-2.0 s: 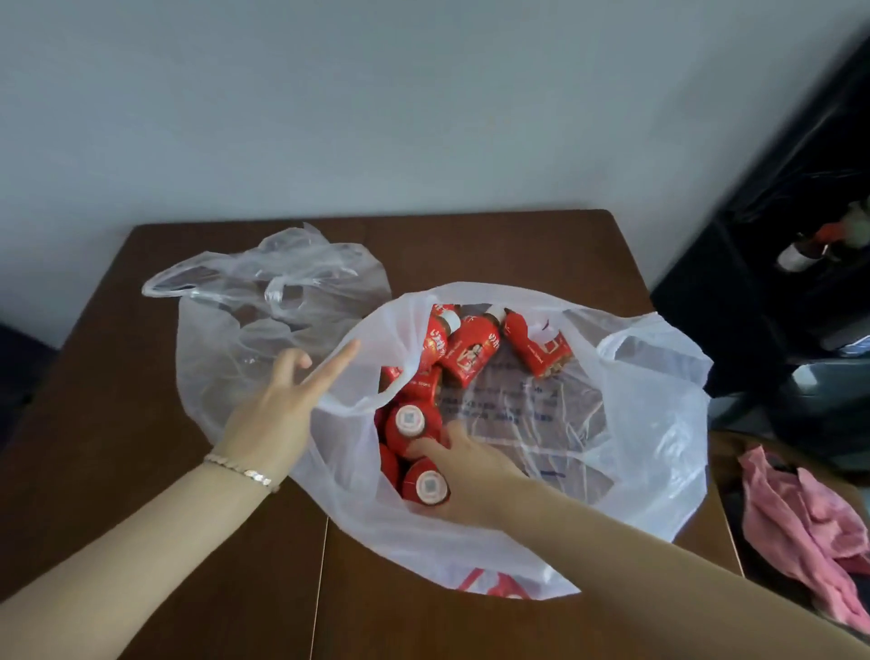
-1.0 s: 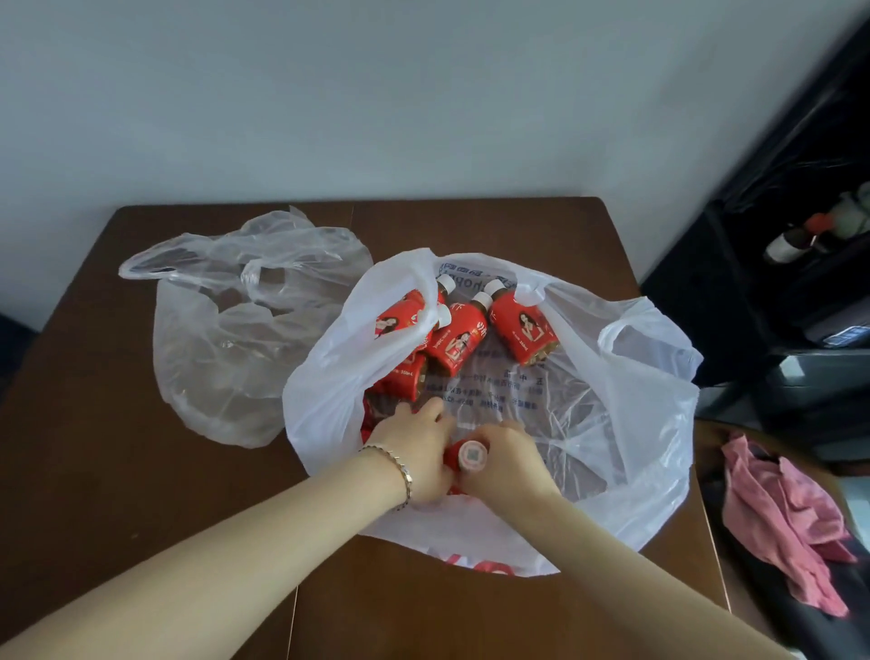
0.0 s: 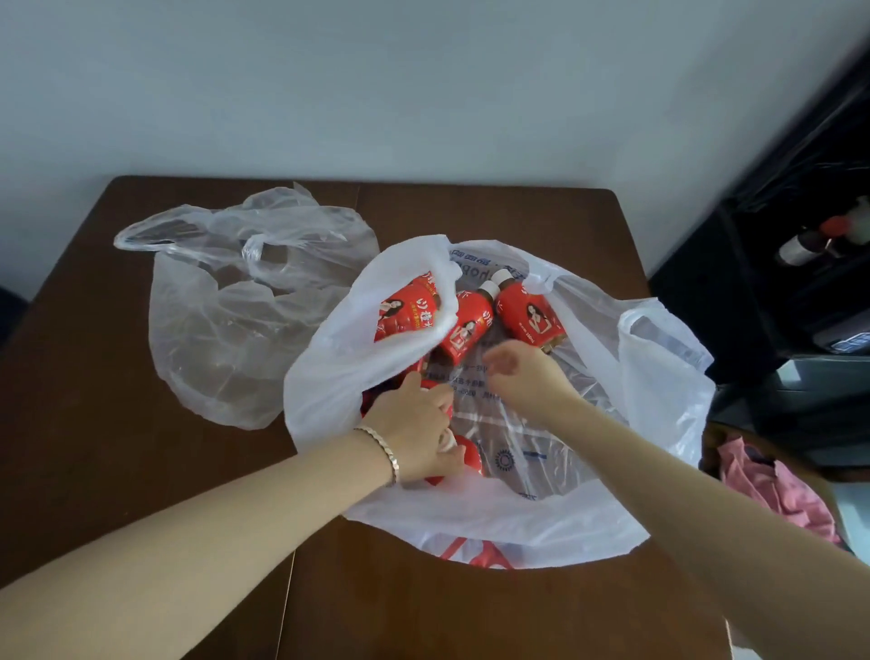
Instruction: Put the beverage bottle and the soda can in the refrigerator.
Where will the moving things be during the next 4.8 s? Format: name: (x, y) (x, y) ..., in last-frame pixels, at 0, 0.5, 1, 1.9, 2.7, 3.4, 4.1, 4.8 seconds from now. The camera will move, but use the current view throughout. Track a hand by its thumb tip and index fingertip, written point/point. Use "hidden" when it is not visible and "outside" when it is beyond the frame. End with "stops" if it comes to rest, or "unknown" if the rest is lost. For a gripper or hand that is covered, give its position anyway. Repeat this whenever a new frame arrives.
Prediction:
red beverage bottle with white cap: (459, 457) (436, 460) (438, 460) (650, 658) hidden hidden hidden hidden
red beverage bottle with white cap: (406, 313) (405, 343) (562, 409) hidden hidden hidden hidden hidden
left hand: (464, 447)/(434, 429) (455, 464)/(423, 419) (461, 450)/(439, 391) outside/(869, 570) unknown
right hand: (495, 380)/(480, 358) (424, 340)/(435, 323) (514, 364)/(545, 380) outside unknown

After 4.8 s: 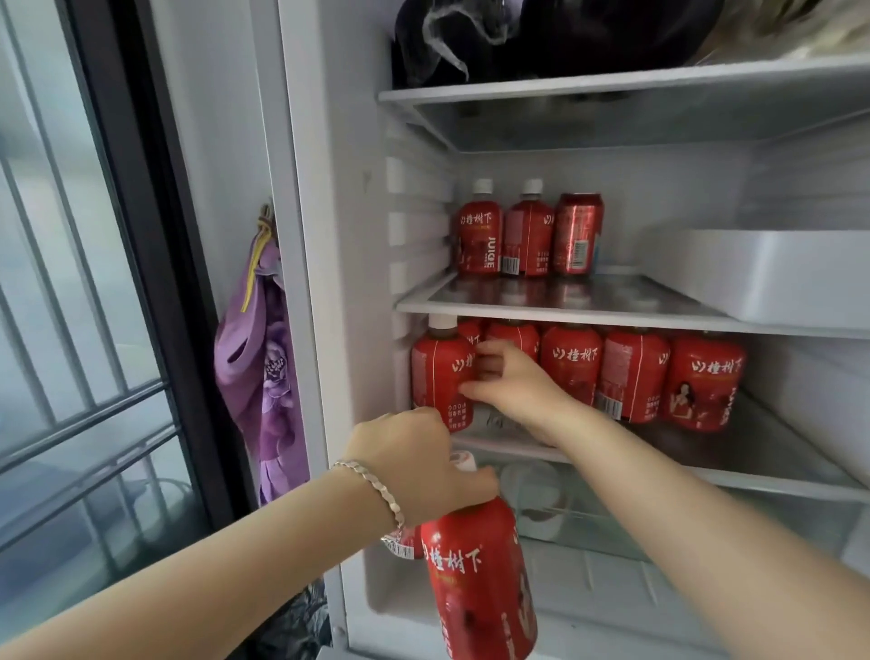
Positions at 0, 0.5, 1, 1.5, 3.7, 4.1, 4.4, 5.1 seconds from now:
red beverage bottle with white cap: (478, 572) (571, 468) (628, 411) (608, 397) (688, 431) hidden hidden hidden
red beverage bottle with white cap: (401, 542) (477, 465) (538, 406) (540, 386) (601, 422) hidden hidden hidden
red beverage bottle with white cap: (443, 377) (450, 346) (450, 346) (450, 346) (450, 346) hidden hidden hidden
left hand: (497, 463)/(443, 453) (582, 379)/(495, 404) (574, 331)/(550, 335) (567, 397)/(511, 308) outside unknown
right hand: (456, 395)/(465, 347) (508, 496)/(534, 394) (568, 424)/(619, 350) (558, 409)/(607, 346) outside unknown

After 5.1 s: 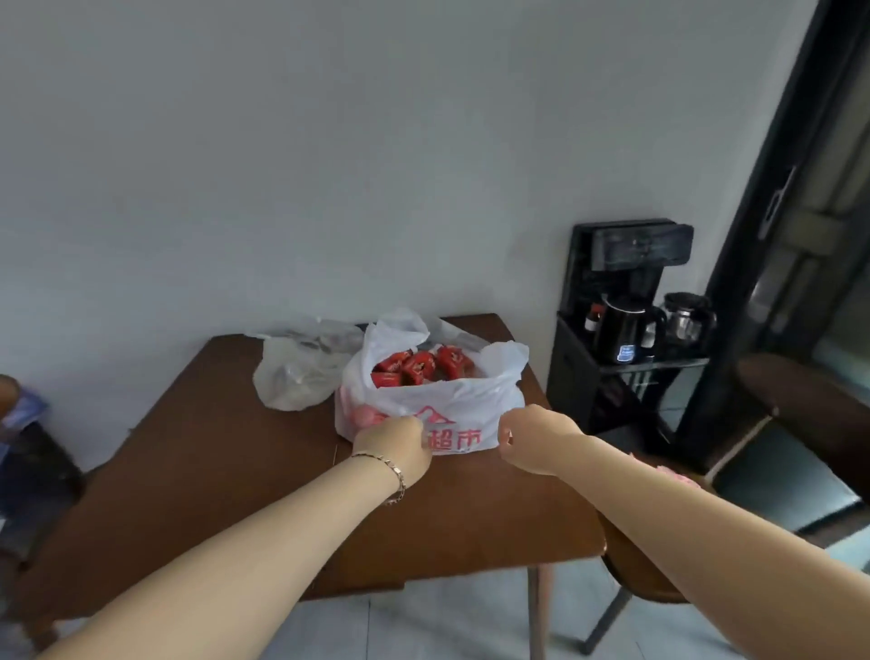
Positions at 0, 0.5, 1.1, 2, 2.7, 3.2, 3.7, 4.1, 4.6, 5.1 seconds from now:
red beverage bottle with white cap: (419, 367) (419, 367) (416, 354) (436, 394) (444, 364) (438, 382) (443, 386) (446, 394) (431, 421) (445, 385)
red beverage bottle with white cap: (387, 378) (387, 378) (387, 378) (386, 384) (413, 345) (404, 374) (416, 390) (414, 382) (415, 388) (410, 380)
white plastic shopping bag with red print: (432, 391) (431, 375) (438, 378) (429, 362) stops
left hand: (428, 432)/(422, 436) (396, 344)/(401, 347) (352, 365)/(355, 353) (386, 389)/(401, 368) (415, 336)/(418, 355) (423, 367)/(413, 355) (426, 387)/(423, 372) (433, 374)/(437, 365) (424, 377)/(420, 383) (439, 366)/(431, 358)
right hand: (507, 434)/(505, 436) (432, 358)/(434, 360) (406, 381)/(391, 359) (420, 393)/(439, 374) (430, 333)/(431, 353) (421, 356)/(424, 368) (425, 371)/(429, 365) (428, 376)/(437, 364) (419, 413)/(432, 419) (429, 393)/(443, 376)

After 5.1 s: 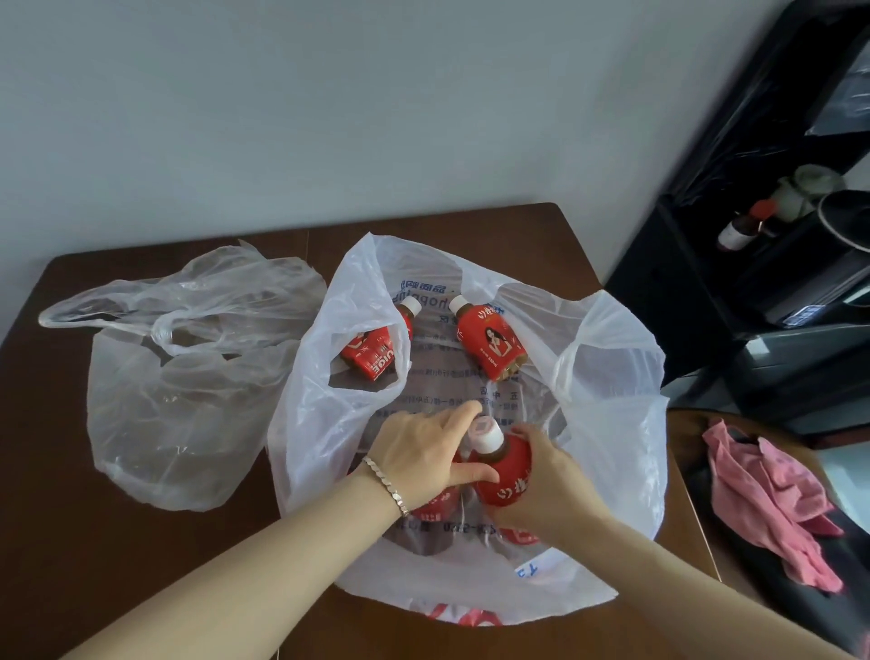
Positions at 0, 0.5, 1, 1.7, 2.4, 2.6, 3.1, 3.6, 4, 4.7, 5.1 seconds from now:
red beverage bottle with white cap: (504, 476) (468, 409) (433, 378) (653, 650) hidden hidden hidden hidden hidden hidden hidden
red beverage bottle with white cap: (432, 508) (385, 487) (371, 484) outside hidden hidden hidden hidden hidden hidden hidden
red beverage bottle with white cap: (489, 339) (487, 334) (475, 350) (811, 637) hidden hidden hidden hidden hidden hidden hidden
left hand: (501, 469)/(474, 415) (490, 399)/(444, 378) (459, 375)/(411, 365) outside/(599, 524) unknown
right hand: (473, 508)/(495, 433) (487, 402)/(465, 339) (462, 371)/(468, 320) (702, 616)/(817, 516) unknown

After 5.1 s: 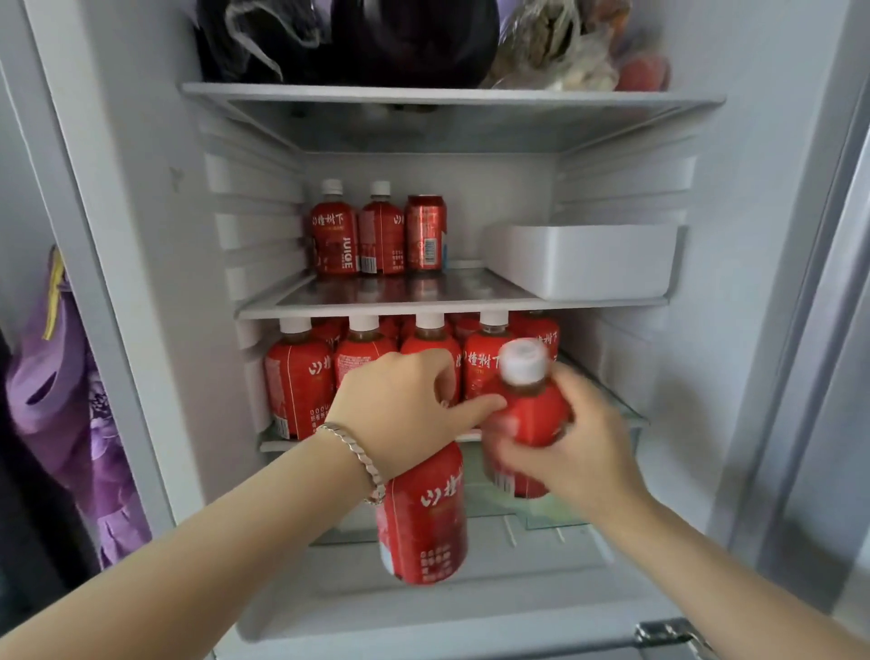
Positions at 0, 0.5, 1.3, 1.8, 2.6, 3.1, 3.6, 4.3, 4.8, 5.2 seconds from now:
red beverage bottle with white cap: (523, 425) (554, 376) (552, 371) (559, 343) (559, 343) (559, 343) hidden hidden hidden hidden
red beverage bottle with white cap: (420, 510) (385, 499) (389, 495) (372, 369) (329, 237) (336, 227) (336, 227) hidden hidden hidden
left hand: (506, 391)/(448, 393) (427, 366)/(399, 395) (424, 362)/(401, 391) (416, 218)/(386, 250) (324, 282)/(295, 289) (311, 301)/(293, 310) outside unknown
right hand: (481, 438)/(505, 372) (522, 373)/(555, 332) (536, 367)/(601, 327) (339, 381)/(350, 302) (304, 237)/(354, 227) (333, 255)/(325, 260) outside unknown

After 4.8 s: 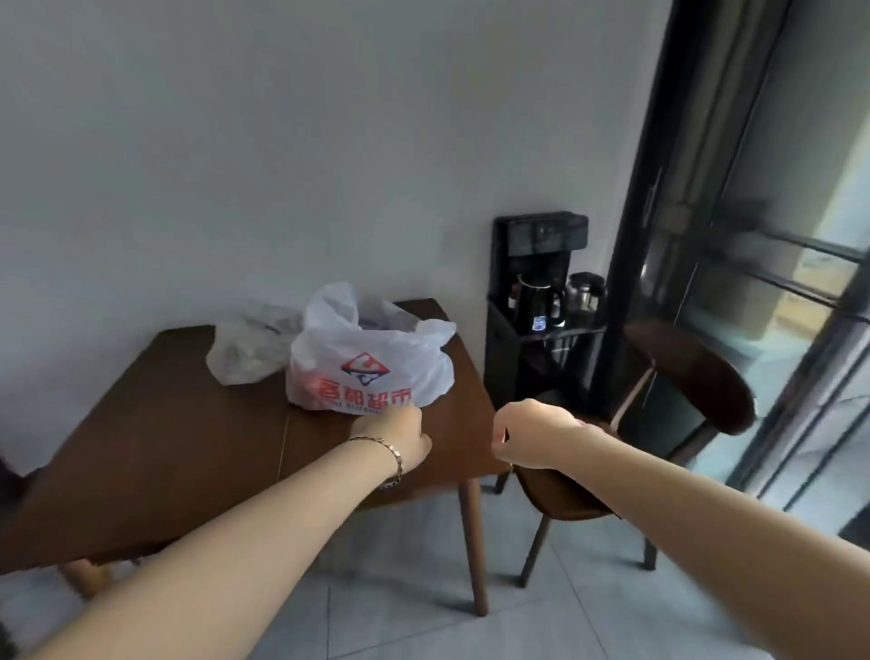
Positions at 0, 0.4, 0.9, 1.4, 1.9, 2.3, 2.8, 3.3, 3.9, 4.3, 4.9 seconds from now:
red beverage bottle with white cap: hidden hidden hidden (304, 363) (305, 367) (303, 370) (324, 357) (335, 364) (338, 357) (337, 356) (344, 338)
red beverage bottle with white cap: hidden hidden hidden (295, 347) (295, 347) (298, 349) (298, 351) (297, 353) (297, 352) (296, 351) (316, 349)
red beverage bottle with white cap: hidden (340, 340) (340, 340) (340, 340) (340, 340) (340, 340) (340, 340) (340, 340) (342, 345) (349, 346) (376, 314)
white plastic shopping bag with red print: (367, 357) (367, 357) (365, 345) (352, 344) (338, 322) stops
left hand: (429, 430)/(418, 433) (345, 327)/(344, 327) (318, 351)/(316, 348) (271, 356)/(288, 346) (266, 351)/(274, 343) (295, 351)/(303, 340) (313, 352)/(310, 346) (344, 357)/(343, 345) (338, 356)/(338, 350) (337, 355)/(335, 348) (349, 331)/(337, 329)
right hand: (498, 442)/(502, 446) (393, 330)/(394, 333) (355, 362)/(360, 371) (306, 362)/(303, 357) (299, 366)/(305, 364) (295, 371)/(301, 368) (321, 360)/(325, 355) (346, 353)/(339, 354) (349, 346)/(335, 330) (347, 354)/(357, 341) (368, 301)/(376, 305)

